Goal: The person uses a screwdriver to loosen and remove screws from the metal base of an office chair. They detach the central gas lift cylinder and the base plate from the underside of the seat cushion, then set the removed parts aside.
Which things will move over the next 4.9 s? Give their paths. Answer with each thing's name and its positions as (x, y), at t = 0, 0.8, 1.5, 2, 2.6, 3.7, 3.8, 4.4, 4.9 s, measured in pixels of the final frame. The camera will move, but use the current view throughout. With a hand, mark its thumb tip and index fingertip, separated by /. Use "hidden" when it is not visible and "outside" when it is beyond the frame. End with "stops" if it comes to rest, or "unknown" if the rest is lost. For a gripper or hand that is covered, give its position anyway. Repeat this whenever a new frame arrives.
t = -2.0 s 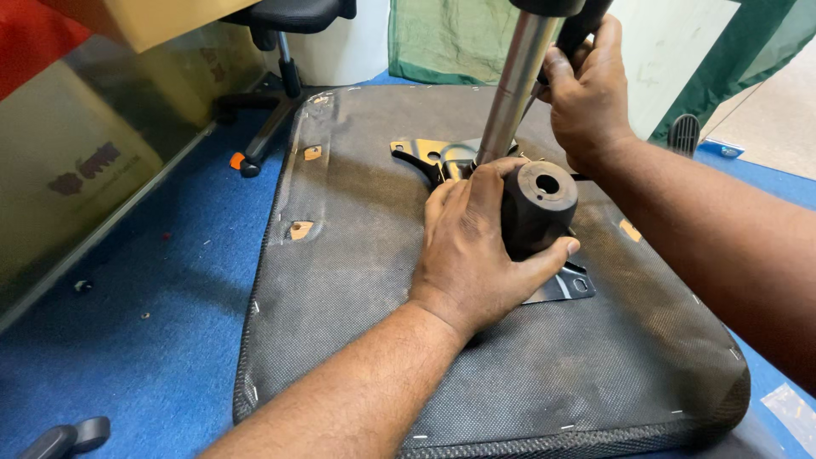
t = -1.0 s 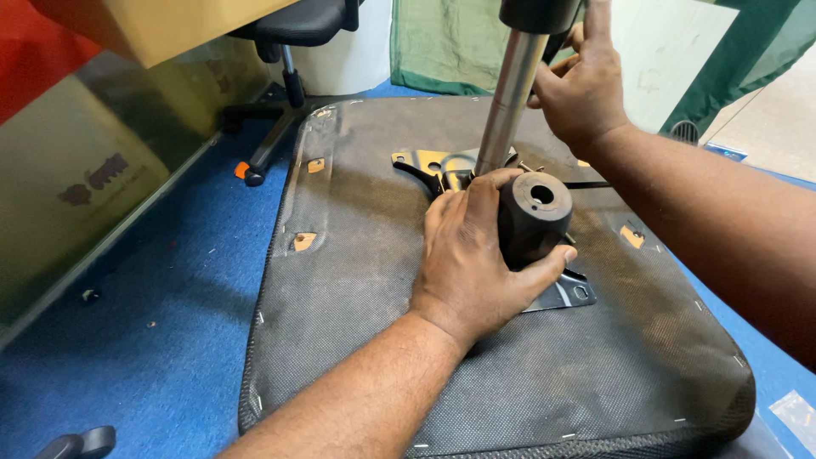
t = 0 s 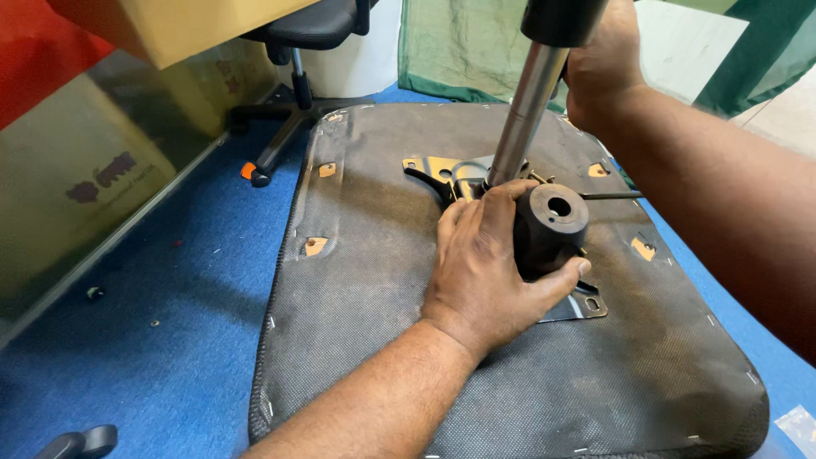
black-handled screwdriver: (562, 74) (559, 74) (554, 78) (550, 81) (554, 81) (565, 65) (559, 68) (572, 56) (568, 72)
right hand: (564, 4)/outside outside/(557, 2) outside/(547, 10) outside/(550, 4) (557, 19)/(557, 22) (543, 74)/(538, 59) (549, 71)/(540, 59) (551, 58)/(546, 59) (543, 68)/(546, 64)

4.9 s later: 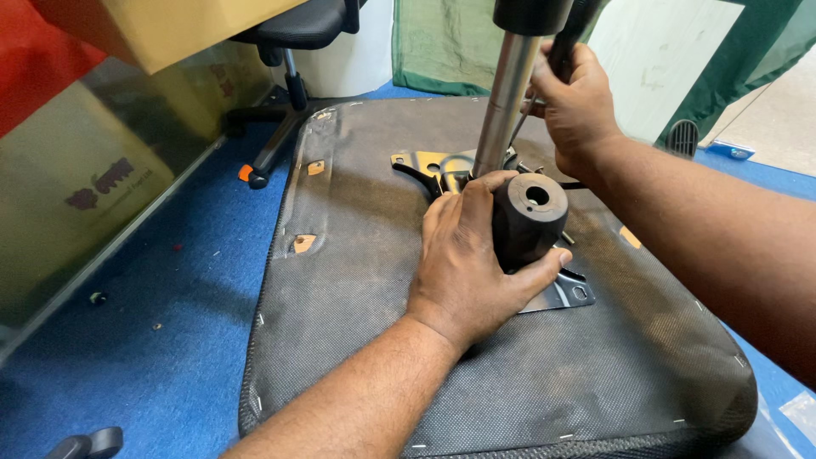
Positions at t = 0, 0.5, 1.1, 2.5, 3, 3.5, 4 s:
black-handled screwdriver: (560, 61) (561, 48) (549, 54) (553, 67) (545, 67) stops
right hand: (534, 58)/(537, 54) (544, 59)/(550, 51) (531, 68)/(529, 54) (518, 87)/(541, 65) (516, 93)/(524, 81) (519, 101)/(525, 84) (522, 100)/(536, 61)

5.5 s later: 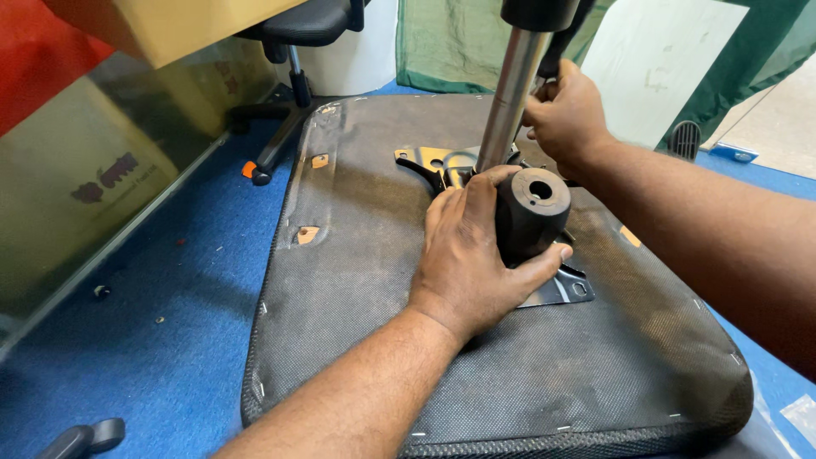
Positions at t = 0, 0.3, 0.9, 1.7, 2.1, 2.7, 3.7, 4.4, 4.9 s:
black-handled screwdriver: (549, 66) (548, 73) (512, 59) (534, 54) (524, 55) (526, 53) (529, 51) (581, 37) (604, 66)
metal base plate with gas lift cylinder and black knob: (496, 177) (499, 177) (485, 178) (496, 161) (487, 164) (487, 164) (492, 160) (533, 157) (572, 182)
black chair seat cushion: (479, 266) (479, 265) (484, 238) (476, 229) (483, 229) (478, 229) (481, 226) (497, 236) (513, 253)
left hand: (562, 254)/(515, 169) (563, 256)/(514, 170) (523, 223)/(452, 172) (529, 217)/(464, 157) (520, 220)/(452, 165) (518, 221)/(443, 159) (524, 218)/(448, 155) (603, 220)/(515, 165) (665, 255)/(574, 155)
right hand: (516, 92)/(534, 89) (519, 91)/(524, 84) (501, 79)/(501, 82) (515, 73)/(514, 84) (509, 72)/(509, 81) (509, 73)/(507, 83) (508, 69)/(506, 77) (555, 51)/(552, 57) (567, 98)/(563, 102)

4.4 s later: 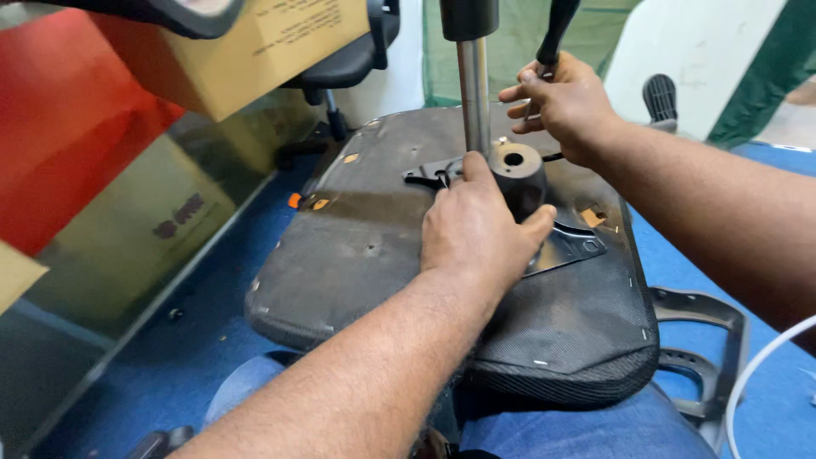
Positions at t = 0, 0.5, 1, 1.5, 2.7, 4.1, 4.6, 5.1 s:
black-handled screwdriver: (547, 57) (572, 81) (569, 97) (583, 88) (574, 97) (574, 98) hidden hidden
metal base plate with gas lift cylinder and black knob: (487, 166) (525, 185) (513, 182) stops
black chair seat cushion: (465, 236) (479, 250) stops
left hand: (551, 217)/(476, 173) (605, 246)/(528, 162) (571, 256)/(534, 190) (586, 265)/(538, 183) stops
right hand: (524, 72)/(524, 77) (542, 112)/(540, 116) (546, 108)/(543, 118) (553, 99)/(571, 78) (541, 114)/(545, 105) (535, 118)/(542, 104) (533, 118)/(540, 116) (530, 118)/(532, 108)

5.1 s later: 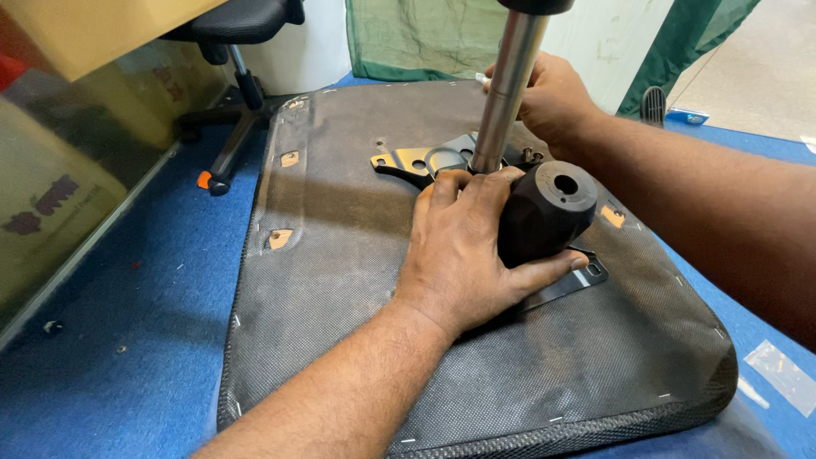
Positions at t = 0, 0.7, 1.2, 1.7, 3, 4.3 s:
black-handled screwdriver: hidden (537, 68) (477, 90) (471, 111) (455, 122) (452, 124)
right hand: (488, 91)/(489, 79) (488, 84)/(486, 88) (480, 126)/(505, 121) (479, 136)/(492, 128) (487, 132)/(492, 136) (479, 132)/(481, 121)

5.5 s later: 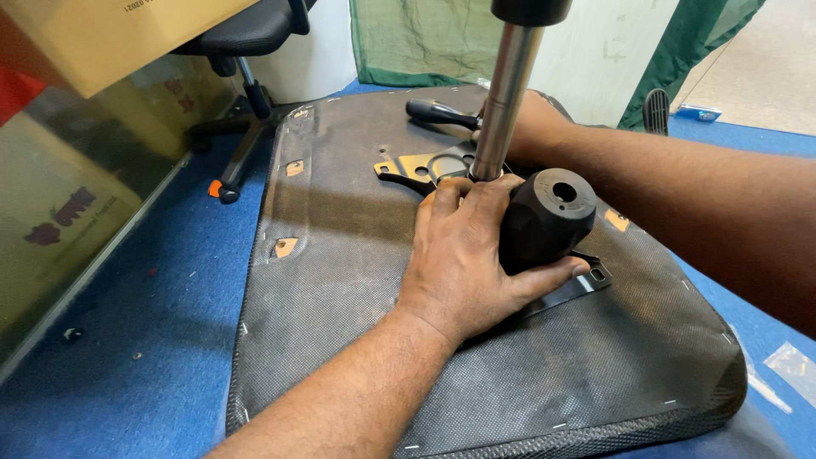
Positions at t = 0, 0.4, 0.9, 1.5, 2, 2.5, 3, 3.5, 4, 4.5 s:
black-handled screwdriver: (462, 120) (457, 124) (466, 119) (453, 125) (489, 48) (543, 34) (543, 33) (548, 31) stops
right hand: (475, 143)/(489, 132) (483, 134)/(487, 128) (474, 139)/(494, 127) (481, 133)/(487, 127) (499, 88)/(507, 87) (515, 57)/(526, 27) (512, 55)/(527, 25) (505, 67)/(505, 30) (529, 30)/(522, 34) (512, 23)/(513, 21)

